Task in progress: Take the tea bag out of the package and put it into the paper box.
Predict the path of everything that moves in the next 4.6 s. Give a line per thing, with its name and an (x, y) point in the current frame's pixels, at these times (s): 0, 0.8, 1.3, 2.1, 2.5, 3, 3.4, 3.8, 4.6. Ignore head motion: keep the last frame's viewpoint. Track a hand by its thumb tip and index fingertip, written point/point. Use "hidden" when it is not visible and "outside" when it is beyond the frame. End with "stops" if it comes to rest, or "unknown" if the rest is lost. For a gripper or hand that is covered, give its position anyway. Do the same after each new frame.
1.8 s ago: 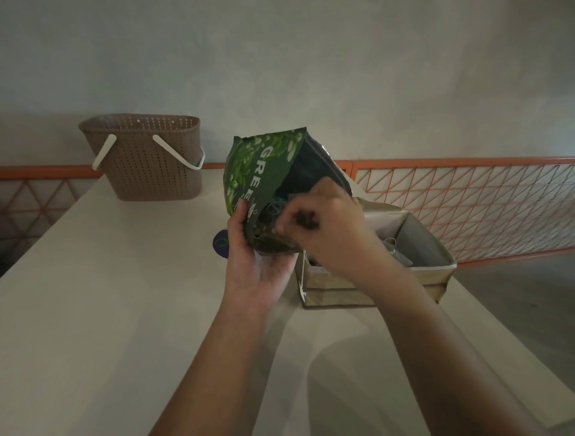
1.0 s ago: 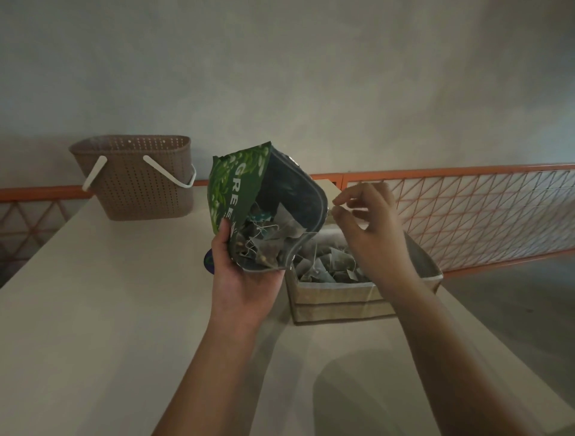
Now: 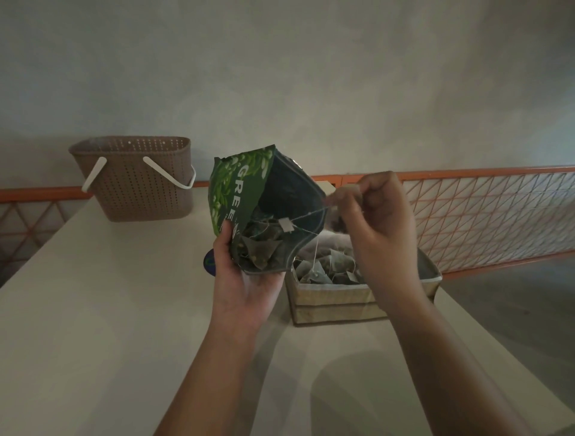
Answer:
right hand: (344, 193)/(351, 195) (282, 220)/(290, 225) (314, 215)/(311, 220) (298, 213)/(294, 221) (310, 217)/(318, 240) (298, 229)/(275, 233) (301, 228)/(294, 224) (365, 217)/(361, 195) (324, 234)/(330, 219)

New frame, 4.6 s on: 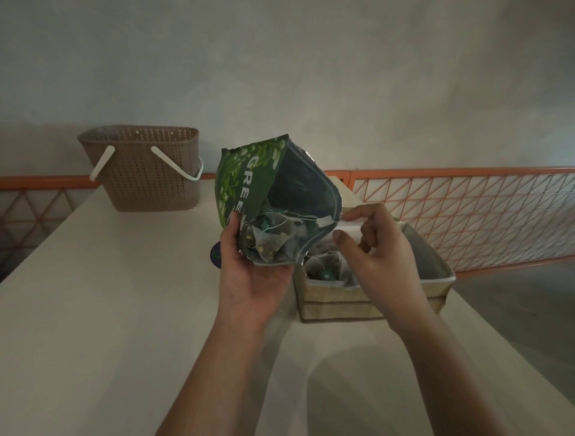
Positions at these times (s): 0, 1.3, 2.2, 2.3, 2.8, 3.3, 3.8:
pyramid tea bag: hidden (309, 297) (339, 310) (347, 305) (319, 288) (315, 293) (317, 282)
right hand: (337, 230)/(344, 215) (320, 215)/(319, 216) (325, 225)/(305, 220) (325, 217)/(306, 213) (305, 208)/(308, 209) (315, 206)/(311, 196) (309, 205)/(310, 203)

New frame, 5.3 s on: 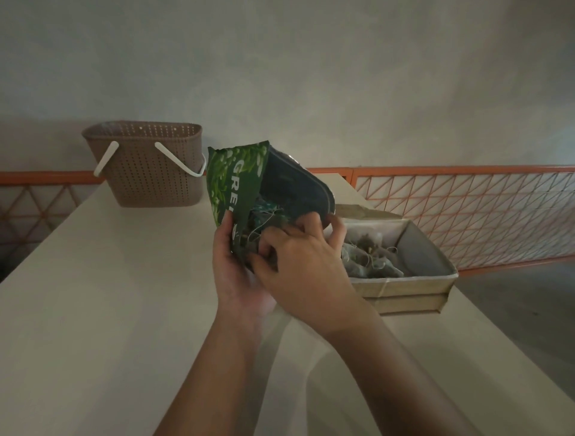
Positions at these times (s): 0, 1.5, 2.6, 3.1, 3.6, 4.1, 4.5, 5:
green tea pouch: (266, 198) (273, 199) (276, 192) (272, 182) (266, 190) (261, 193) (261, 194) (266, 196)
pyramid tea bag: hidden (286, 233) (416, 121) (382, 160) hidden hidden hidden hidden
pyramid tea bag: hidden hidden hidden hidden (301, 201) (319, 195) (363, 228) hidden
left hand: (236, 214)/(271, 201) (247, 210)/(275, 198) (250, 207)/(278, 192) (253, 193)/(280, 178) (249, 202)/(276, 187) (247, 205)/(273, 189) stops
right hand: (249, 253)/(264, 256) (352, 210)/(348, 197) (427, 128)/(419, 133) (390, 162)/(391, 162) (315, 199)/(317, 197) (310, 192)/(317, 197) (363, 225)/(359, 210) (326, 209)/(333, 207)

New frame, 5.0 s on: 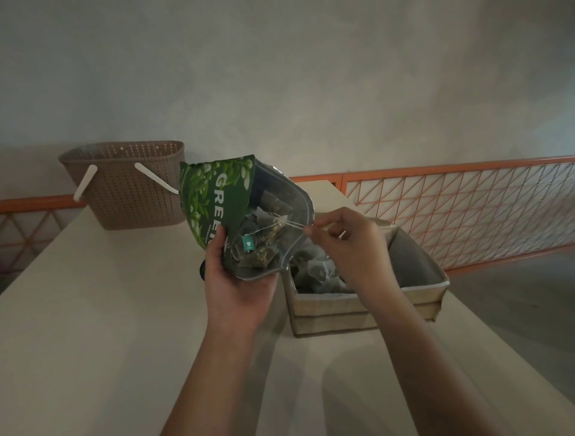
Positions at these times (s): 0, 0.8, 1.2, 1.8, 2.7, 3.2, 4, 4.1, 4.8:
tangled bunch of tea bags: (267, 232) (307, 214) (336, 247) (321, 261) (328, 260) (328, 260) (328, 260) (328, 260) hidden
left hand: (228, 228)/(256, 208) (232, 224)/(257, 209) (225, 221)/(247, 205) (231, 221)/(258, 205) stops
right hand: (308, 224)/(315, 222) (324, 136)/(325, 131) (342, 171)/(342, 165) (321, 264)/(331, 263) (352, 234)/(345, 221) (363, 264)/(344, 227) (358, 259)/(361, 269) (348, 272)/(349, 262) (364, 221)/(360, 242)

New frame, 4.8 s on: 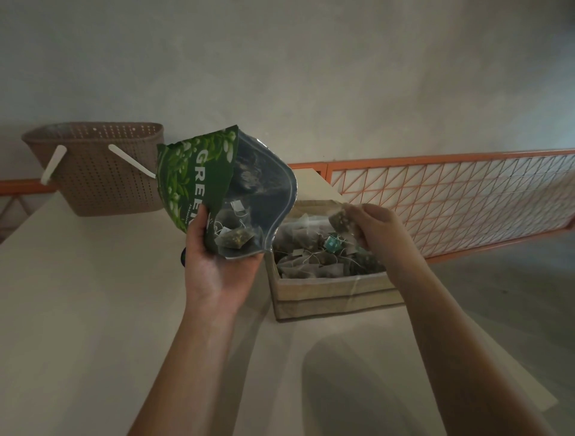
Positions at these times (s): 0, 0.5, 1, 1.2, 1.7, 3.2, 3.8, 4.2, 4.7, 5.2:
green tea pouch: (226, 190) (225, 189) (226, 189) (227, 190) (229, 190) (231, 194) (233, 202) (217, 197) (230, 198) (223, 199)
pyramid tea bag: (342, 219) (339, 246) (356, 252) (369, 242) hidden hidden hidden hidden hidden hidden
pyramid tea bag: (234, 237) (234, 236) (235, 237) (234, 237) (236, 238) (351, 183) hidden hidden hidden hidden
left hand: (213, 204)/(238, 188) (213, 202)/(239, 187) (213, 205)/(238, 191) (215, 204)/(238, 189) (213, 204)/(241, 186) (209, 211)/(235, 198) (203, 210)/(235, 198) (197, 206)/(229, 196) (202, 210)/(237, 197) (206, 215)/(244, 203)
right hand: (347, 206)/(343, 227) (329, 261)/(343, 230) (344, 254)/(360, 262) (361, 234)/(364, 245) (374, 237)/(365, 224) (343, 187)/(343, 169) (281, 187)/(275, 182) (274, 207)/(275, 180) (277, 216)/(293, 192) (233, 242)/(235, 234)

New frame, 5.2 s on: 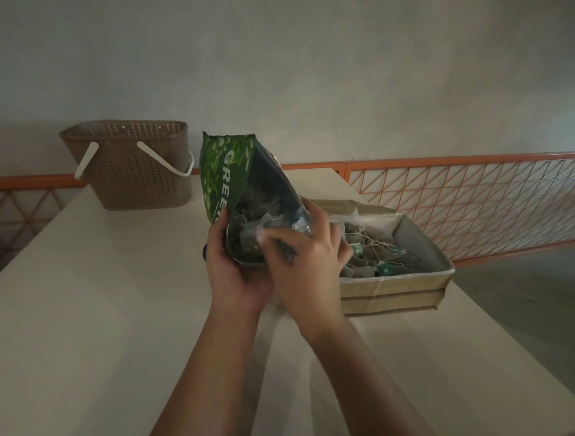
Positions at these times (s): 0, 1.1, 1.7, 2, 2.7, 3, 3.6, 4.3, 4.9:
green tea pouch: (249, 196) (274, 168) (275, 171) (274, 173) (279, 171) (286, 163) (275, 167) stops
pyramid tea bag: hidden (294, 197) (321, 169) (337, 178) hidden hidden hidden hidden hidden
pyramid tea bag: hidden hidden hidden hidden (269, 203) (277, 205) (325, 170) hidden hidden
left hand: (232, 212)/(268, 201) (263, 181)/(281, 174) (258, 182)/(279, 173) (258, 184)/(275, 175) (260, 181)/(283, 169) (266, 183)/(288, 173) (257, 178)/(279, 167) (260, 178)/(284, 167) (258, 175)/(279, 167)
right hand: (258, 239)/(260, 231) (284, 199)/(291, 185) (329, 164)/(334, 164) (345, 176)/(345, 169) (336, 175)/(323, 176) (274, 200)/(285, 190) (322, 176)/(322, 162) (292, 194)/(290, 191) (321, 150)/(322, 151)

